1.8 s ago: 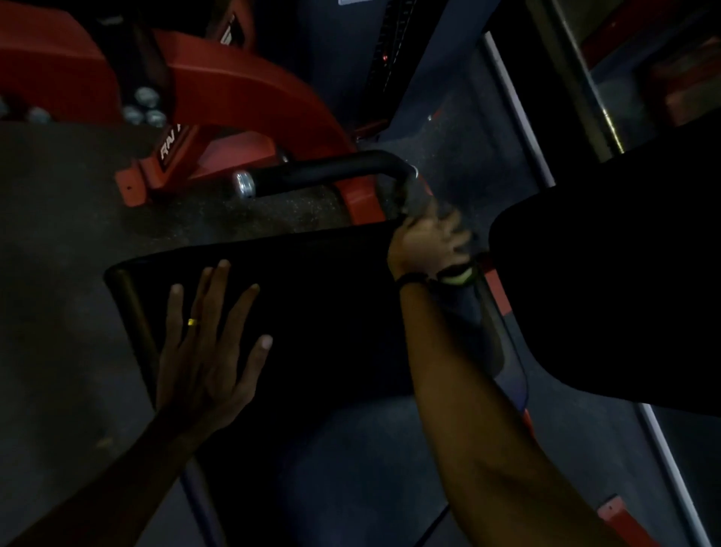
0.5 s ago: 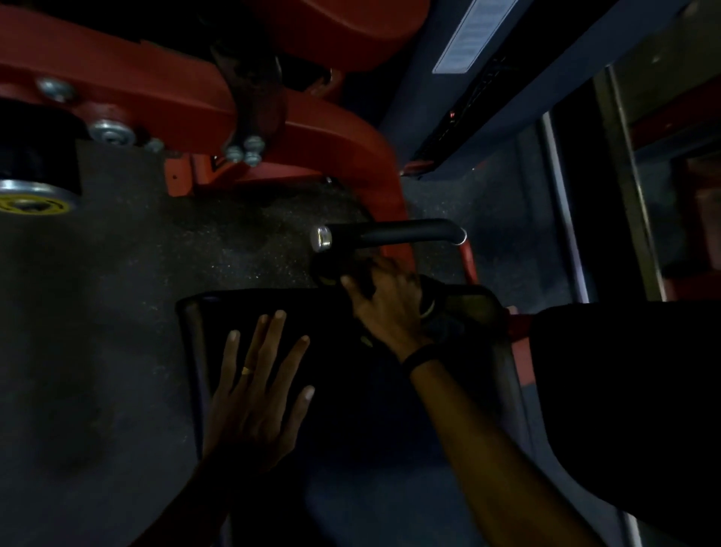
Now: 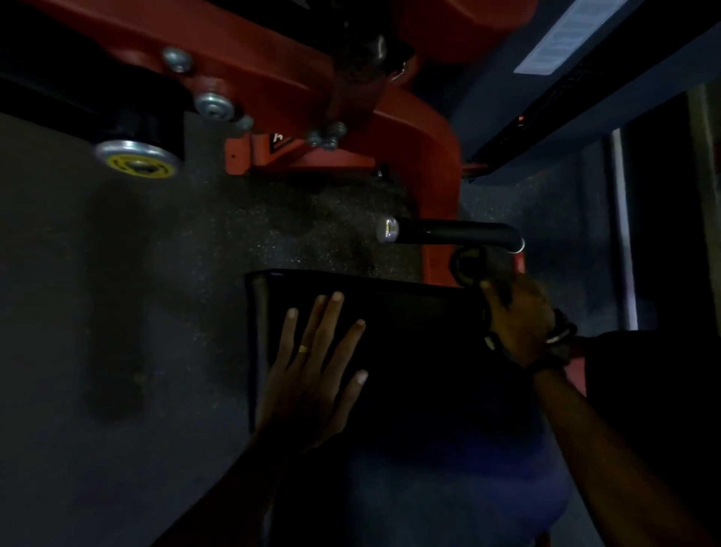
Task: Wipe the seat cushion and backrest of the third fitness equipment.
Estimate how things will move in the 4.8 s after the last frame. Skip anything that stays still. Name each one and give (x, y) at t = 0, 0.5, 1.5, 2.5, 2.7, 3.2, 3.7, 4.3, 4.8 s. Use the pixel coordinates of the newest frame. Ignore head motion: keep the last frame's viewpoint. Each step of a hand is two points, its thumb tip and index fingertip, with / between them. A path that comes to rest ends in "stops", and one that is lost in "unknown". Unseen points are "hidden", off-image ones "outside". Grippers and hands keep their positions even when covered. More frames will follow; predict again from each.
grey and green cleaning cloth: (507, 302) (306, 255) (333, 440) (456, 302) (477, 424) (514, 392) (520, 324) (534, 378) (545, 397)
left hand: (362, 361)/(355, 315) (325, 345)/(284, 299) (226, 376)/(222, 348) (289, 337)/(261, 300) (329, 349)/(313, 306) (369, 374)/(357, 323) (381, 356)/(373, 315) stops
right hand: (487, 276)/(494, 285) (268, 256)/(281, 241) (328, 468)/(324, 417) (448, 290)/(465, 280) (471, 413)/(483, 416) (504, 384)/(516, 389) (525, 312)/(526, 308) (532, 356)/(542, 354) (524, 363)/(532, 375)

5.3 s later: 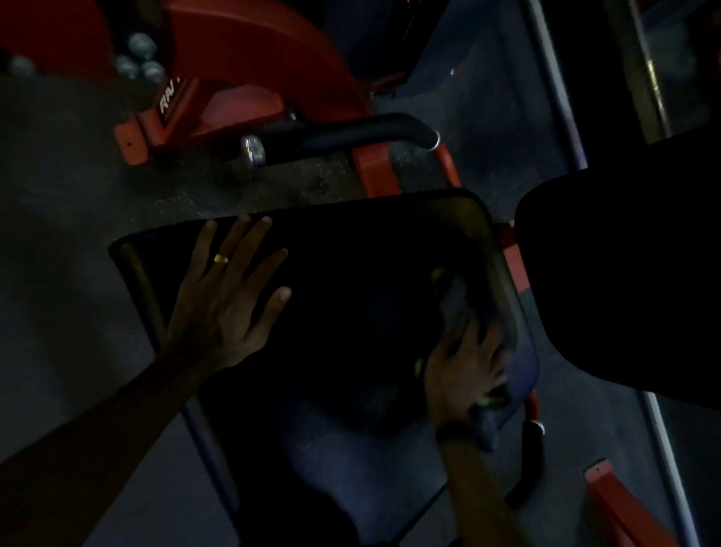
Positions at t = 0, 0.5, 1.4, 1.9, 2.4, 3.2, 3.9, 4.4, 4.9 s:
grey and green cleaning cloth: (464, 344) (447, 382) (392, 407) (382, 417) (412, 440) (453, 402) (463, 391) (464, 396) (451, 393)
left hand: (285, 281)/(276, 247) (281, 275)/(260, 232) (283, 280)/(262, 240) (292, 290)/(276, 249) (292, 288)/(275, 251) (293, 290)/(278, 252) (290, 287)/(277, 249) (292, 290)/(278, 250) (299, 302)/(296, 261)
right hand: (451, 331)/(464, 313) (432, 380)/(449, 356) (371, 419)/(381, 376) (359, 425)/(371, 376) (390, 451)/(406, 408) (466, 398)/(458, 374) (437, 371)/(482, 339) (454, 378)/(468, 373) (470, 390)/(496, 355)

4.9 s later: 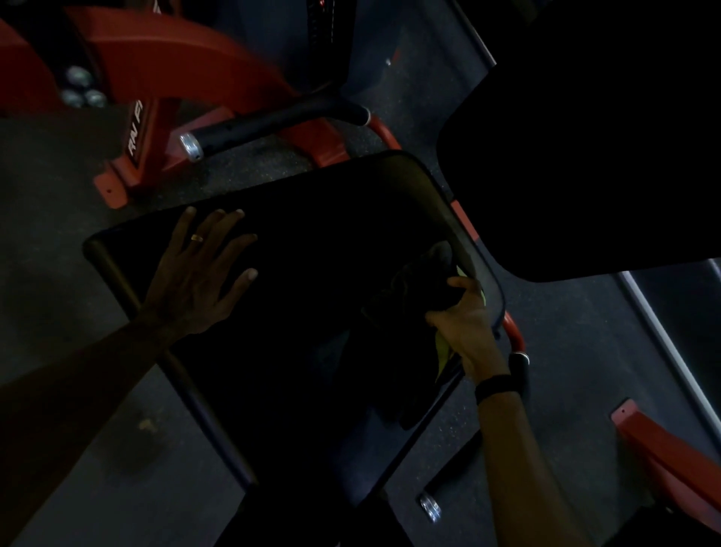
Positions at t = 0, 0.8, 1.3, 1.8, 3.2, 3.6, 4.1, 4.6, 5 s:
grey and green cleaning cloth: (415, 327) (418, 315) (419, 313) (453, 268) (365, 326) (438, 259) (424, 340) (349, 398) (309, 262)
left hand: (252, 265)/(246, 233) (256, 267)/(251, 234) (254, 264)/(249, 231) (252, 260)/(242, 225) (248, 259)/(240, 225) (248, 259)/(241, 225) (239, 246)/(226, 216) (231, 240)/(211, 209) (197, 238)/(181, 211)
right hand: (429, 319)/(449, 285) (466, 323)/(470, 284) (385, 302)/(421, 262) (412, 235)/(450, 234) (322, 336)/(337, 282) (401, 220)/(439, 209) (393, 323)/(415, 292) (312, 431)/(313, 372) (267, 270)/(273, 225)

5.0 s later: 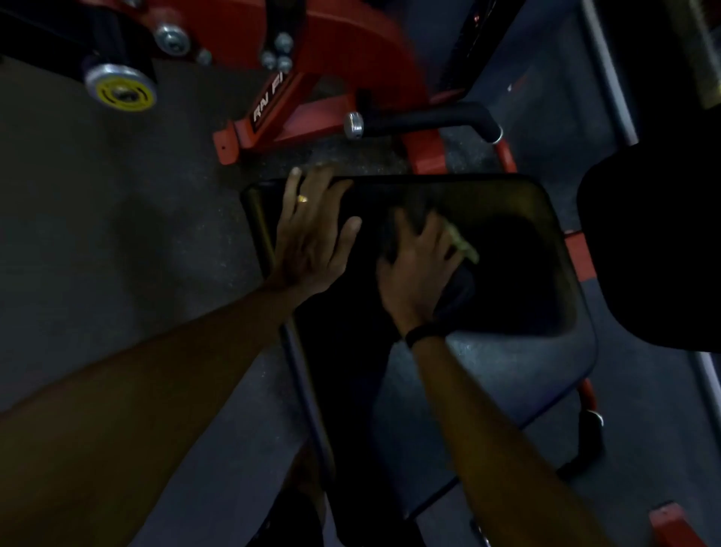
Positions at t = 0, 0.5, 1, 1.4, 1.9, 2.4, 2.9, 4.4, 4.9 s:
grey and green cleaning cloth: (426, 259) (366, 224) (379, 418) (481, 389) outside hidden hidden hidden outside
left hand: (354, 210)/(341, 181) (258, 199)/(243, 186) (315, 264)/(300, 246) (383, 334)/(370, 304) (672, 326)/(661, 241) unknown
right hand: (384, 256)/(402, 216) (319, 220)/(335, 180) (328, 448)/(324, 399) (468, 381)/(475, 346) outside unknown

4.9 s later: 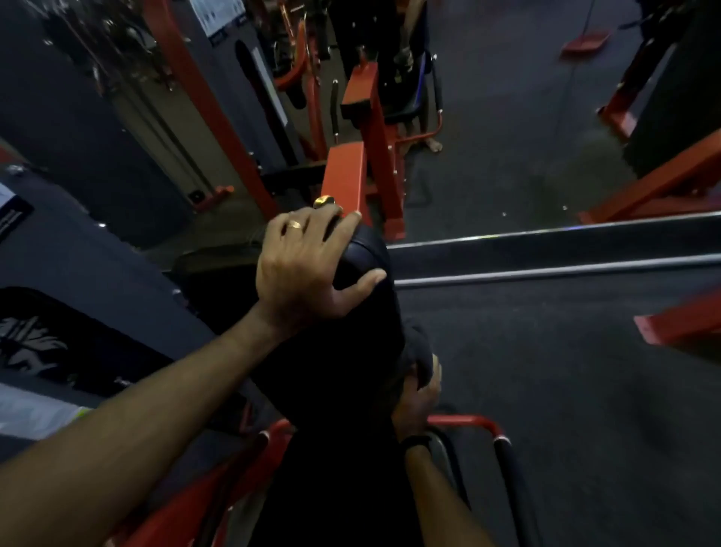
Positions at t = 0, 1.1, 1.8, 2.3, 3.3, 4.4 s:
grey and green cleaning cloth: (415, 359) (420, 391) (366, 238) (227, 247) (202, 283) (252, 385)
left hand: (375, 258)/(343, 209) (373, 256)/(342, 213) (321, 246)/(284, 182) (110, 239)/(88, 194) (178, 224)/(189, 226) (224, 358)/(248, 354)
right hand: (409, 356)/(417, 360) (419, 385)/(417, 387) (313, 252)/(337, 209) (151, 280)/(158, 231) (177, 223)/(236, 202) (157, 258)/(218, 247)

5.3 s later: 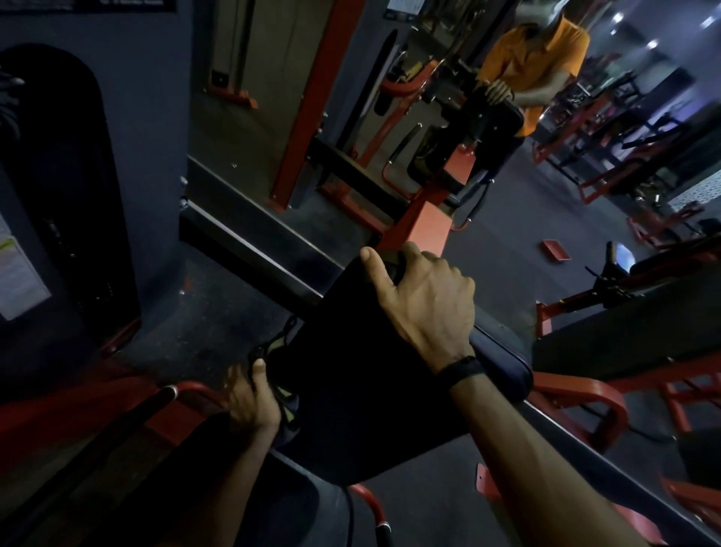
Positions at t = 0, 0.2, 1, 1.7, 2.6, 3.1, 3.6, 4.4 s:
grey and green cleaning cloth: (274, 378) (297, 372) (453, 394) (350, 352) (378, 339) (468, 390) (375, 389) (376, 327)
left hand: (255, 359)/(250, 361) (290, 329)/(274, 334) (506, 376)/(450, 333) (337, 347)/(295, 329) (387, 315)/(328, 320) (508, 372)/(434, 362) (374, 363)/(341, 362) (356, 322)/(333, 316)
right hand: (367, 249)/(399, 276) (380, 244)/(399, 272) (463, 295)/(436, 270) (472, 286)/(436, 269) (503, 296)/(452, 292) (512, 290)/(454, 303) (476, 305)/(441, 274) (463, 305)/(431, 268)

